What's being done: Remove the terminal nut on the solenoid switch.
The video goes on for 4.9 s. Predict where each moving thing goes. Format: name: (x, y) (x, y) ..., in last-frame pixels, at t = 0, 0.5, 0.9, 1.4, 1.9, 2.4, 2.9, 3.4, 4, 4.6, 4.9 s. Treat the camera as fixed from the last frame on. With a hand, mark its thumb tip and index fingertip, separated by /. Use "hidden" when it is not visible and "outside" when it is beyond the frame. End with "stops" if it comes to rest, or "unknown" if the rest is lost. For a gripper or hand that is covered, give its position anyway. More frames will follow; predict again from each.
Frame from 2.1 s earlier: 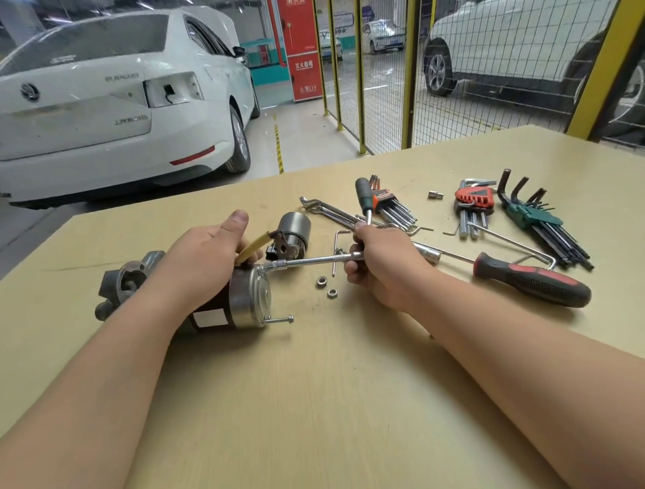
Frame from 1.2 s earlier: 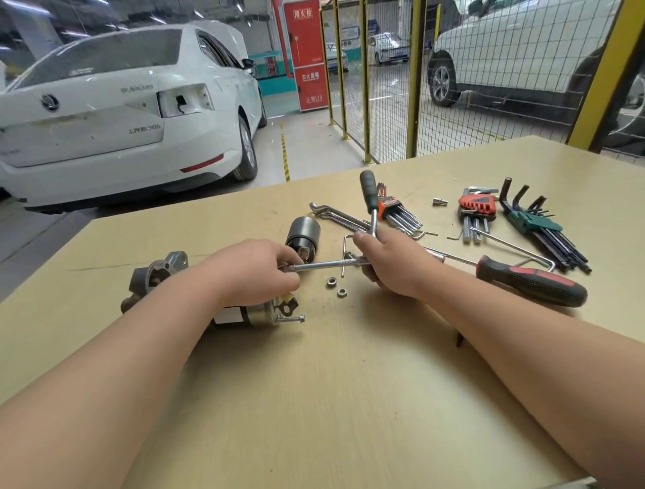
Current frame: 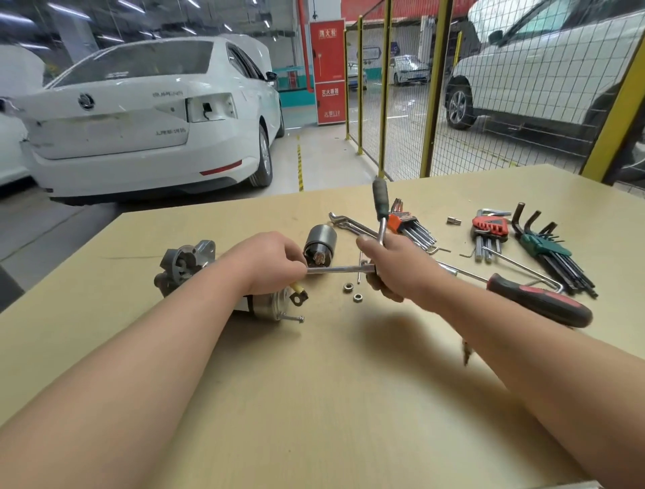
ratchet wrench with green handle and extension bar: (381, 234) (382, 238) (380, 233) (383, 261) (384, 256) (377, 240) (384, 260) (378, 248) (375, 250) (381, 254) (377, 241)
starter motor: (224, 287) (216, 289) (215, 293) (215, 293) (214, 294) (216, 294) (215, 292) (214, 293) (211, 293) (220, 292) (218, 293)
left hand: (296, 266)/(308, 273) (294, 266)/(303, 273) (298, 266)/(306, 275) (305, 268)/(301, 281) (305, 270)/(304, 283) (311, 265)/(303, 283) (304, 270)/(304, 281) (306, 269)/(304, 281) (305, 271)/(308, 272) (309, 268)/(302, 290) (312, 271)/(306, 278)
right hand: (359, 238)/(371, 259) (363, 246)/(370, 268) (357, 242)/(364, 269) (364, 270)/(358, 259) (362, 271)/(359, 268) (362, 251)/(368, 278) (359, 274)/(361, 275) (362, 263)/(359, 262) (361, 249)/(365, 276) (362, 272)/(360, 272) (361, 264)/(355, 263)

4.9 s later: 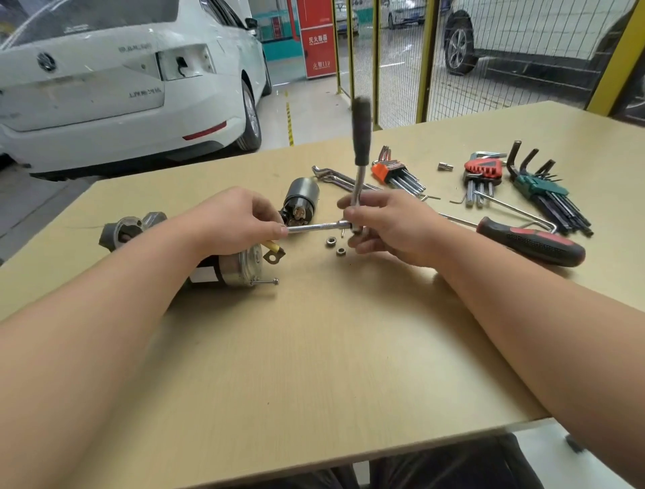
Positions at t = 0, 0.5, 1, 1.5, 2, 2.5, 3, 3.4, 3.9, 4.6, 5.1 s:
ratchet wrench with green handle and extension bar: (358, 190) (360, 192) (356, 204) (358, 214) (357, 185) (354, 198) (346, 179) (348, 184) (345, 194) (345, 204) (348, 196)
starter motor: (188, 254) (184, 256) (183, 257) (182, 258) (179, 257) (178, 257) (177, 258) (172, 258) stops
right hand: (342, 215)/(336, 215) (342, 225)/(341, 228) (343, 223)/(339, 208) (339, 221)/(335, 216) (338, 209)/(342, 230) (335, 202)/(342, 233) (332, 203)/(333, 221) (329, 191)/(335, 215) (330, 220)/(329, 222) (328, 191)/(337, 223) (328, 207)/(335, 231)

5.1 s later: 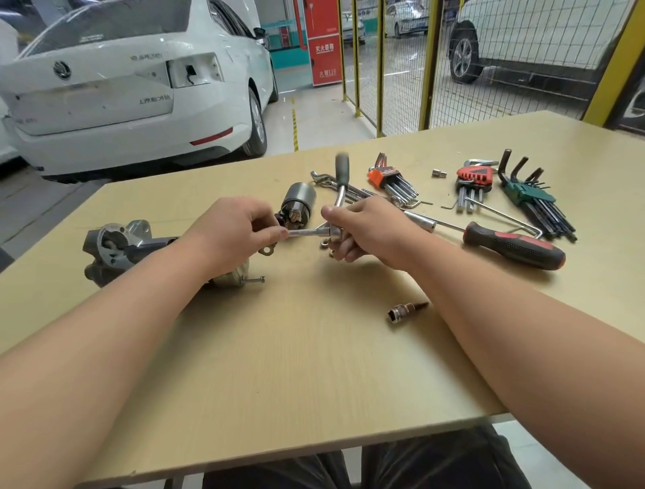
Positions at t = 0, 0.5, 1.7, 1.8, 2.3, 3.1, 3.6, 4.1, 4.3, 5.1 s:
left hand: (285, 227)/(279, 235) (287, 235)/(279, 233) (285, 230)/(279, 238) (287, 234)/(276, 237) (287, 236)/(280, 236) (282, 234)/(277, 235) (234, 159)/(263, 211) (267, 187)/(262, 223) (275, 249)/(269, 245) (286, 222)/(275, 238)
right hand: (320, 210)/(327, 233) (319, 215)/(319, 221) (319, 217)/(322, 226) (319, 218)/(320, 227) (321, 211)/(323, 231) (318, 207)/(321, 225) (321, 221)/(317, 225) (323, 222)/(318, 224) (323, 218)/(322, 230) (318, 223)/(312, 219)

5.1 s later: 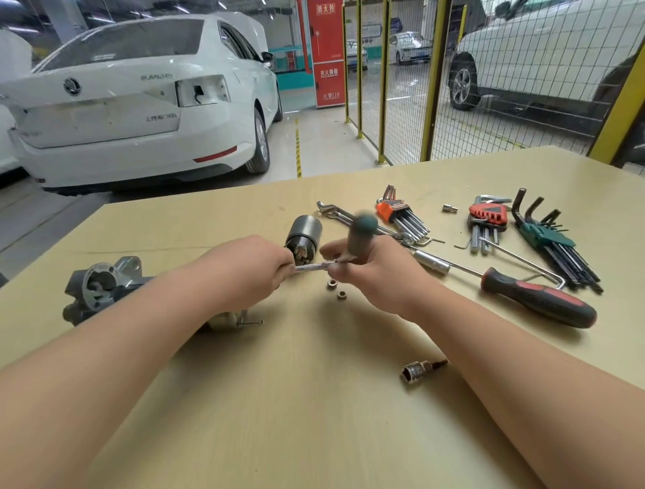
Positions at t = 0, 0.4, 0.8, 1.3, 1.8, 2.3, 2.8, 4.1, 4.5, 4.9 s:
ratchet wrench with green handle and extension bar: (350, 253) (340, 232) (341, 240) (341, 234) (335, 232) (341, 242) (338, 249) (325, 233) (337, 261) (345, 242)
starter motor: (163, 301) (160, 301) (156, 303) (153, 301) (149, 302) (148, 305) (144, 304) (132, 305) (135, 308) (133, 317)
left hand: (293, 261)/(281, 278) (297, 269)/(286, 281) (301, 275)/(292, 271) (294, 275)/(293, 269) (299, 276)/(300, 266) (300, 272)/(295, 269) (291, 263)/(290, 263) (280, 275)/(266, 276) (261, 293)/(252, 261) (255, 295)/(240, 255)
right hand: (328, 265)/(322, 261) (329, 252)/(324, 257) (328, 242)/(332, 273) (320, 243)/(328, 272) (318, 259)/(318, 264) (320, 268)/(317, 268) (321, 269)/(314, 259) (303, 243)/(314, 275) (313, 275)/(307, 270) (328, 255)/(325, 274)

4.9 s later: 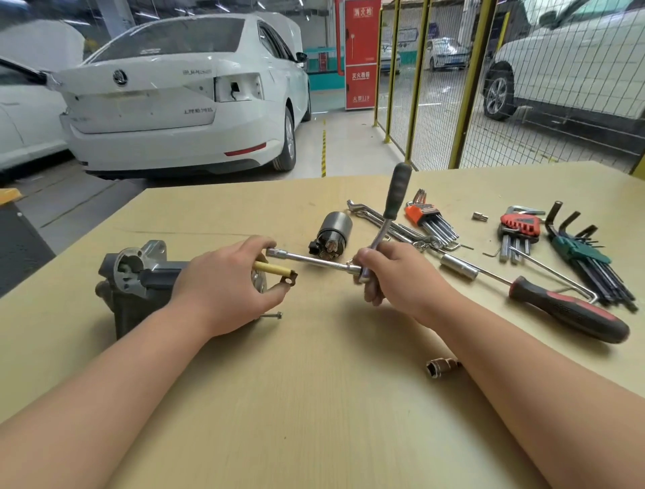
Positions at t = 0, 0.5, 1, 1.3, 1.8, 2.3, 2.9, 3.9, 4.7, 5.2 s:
ratchet wrench with green handle and extension bar: (378, 239) (386, 239) (377, 248) (379, 245) (380, 249) (377, 252) (379, 254) (375, 247) (369, 248) (367, 247)
left hand: (289, 281)/(278, 243) (283, 294)/(264, 231) (269, 276)/(261, 275) (219, 271)/(244, 280) (267, 292)/(269, 238) (268, 285)/(273, 258) (268, 288)/(268, 254) (275, 279)/(292, 266) (292, 275)/(292, 256) (297, 278)/(289, 259)
right hand: (360, 250)/(355, 268) (373, 257)/(365, 273) (365, 267)/(360, 287) (365, 266)/(357, 283) (368, 266)/(358, 284) (365, 270)/(356, 288) (365, 273)/(355, 290) (357, 267)/(355, 282) (348, 274)/(342, 276) (347, 273)/(342, 271)

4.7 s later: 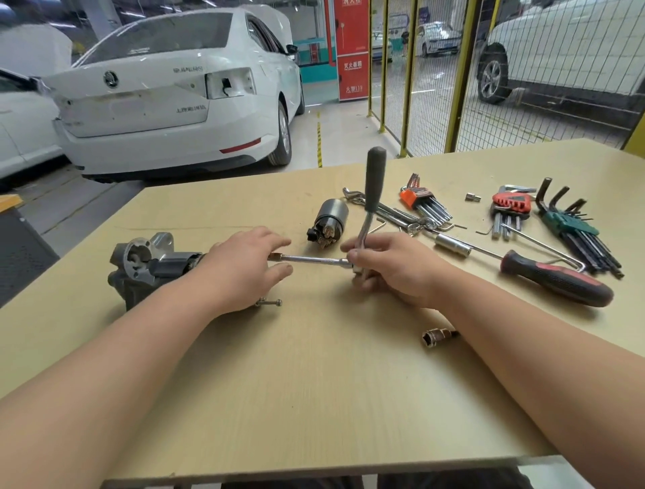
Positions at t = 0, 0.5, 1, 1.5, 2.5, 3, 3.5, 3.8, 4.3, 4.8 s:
ratchet wrench with green handle and extension bar: (364, 230) (362, 229) (357, 228) (352, 238) (355, 240) (358, 225) (359, 210) (361, 256) (364, 251) (364, 239)
right hand: (345, 257)/(340, 258) (344, 255)/(339, 253) (342, 247)/(336, 244) (342, 250)/(336, 239) (340, 249)/(337, 245) (341, 242)/(339, 249) (341, 225)/(339, 249) (344, 257)/(329, 232) (343, 261)/(332, 244) (339, 253)/(335, 250)

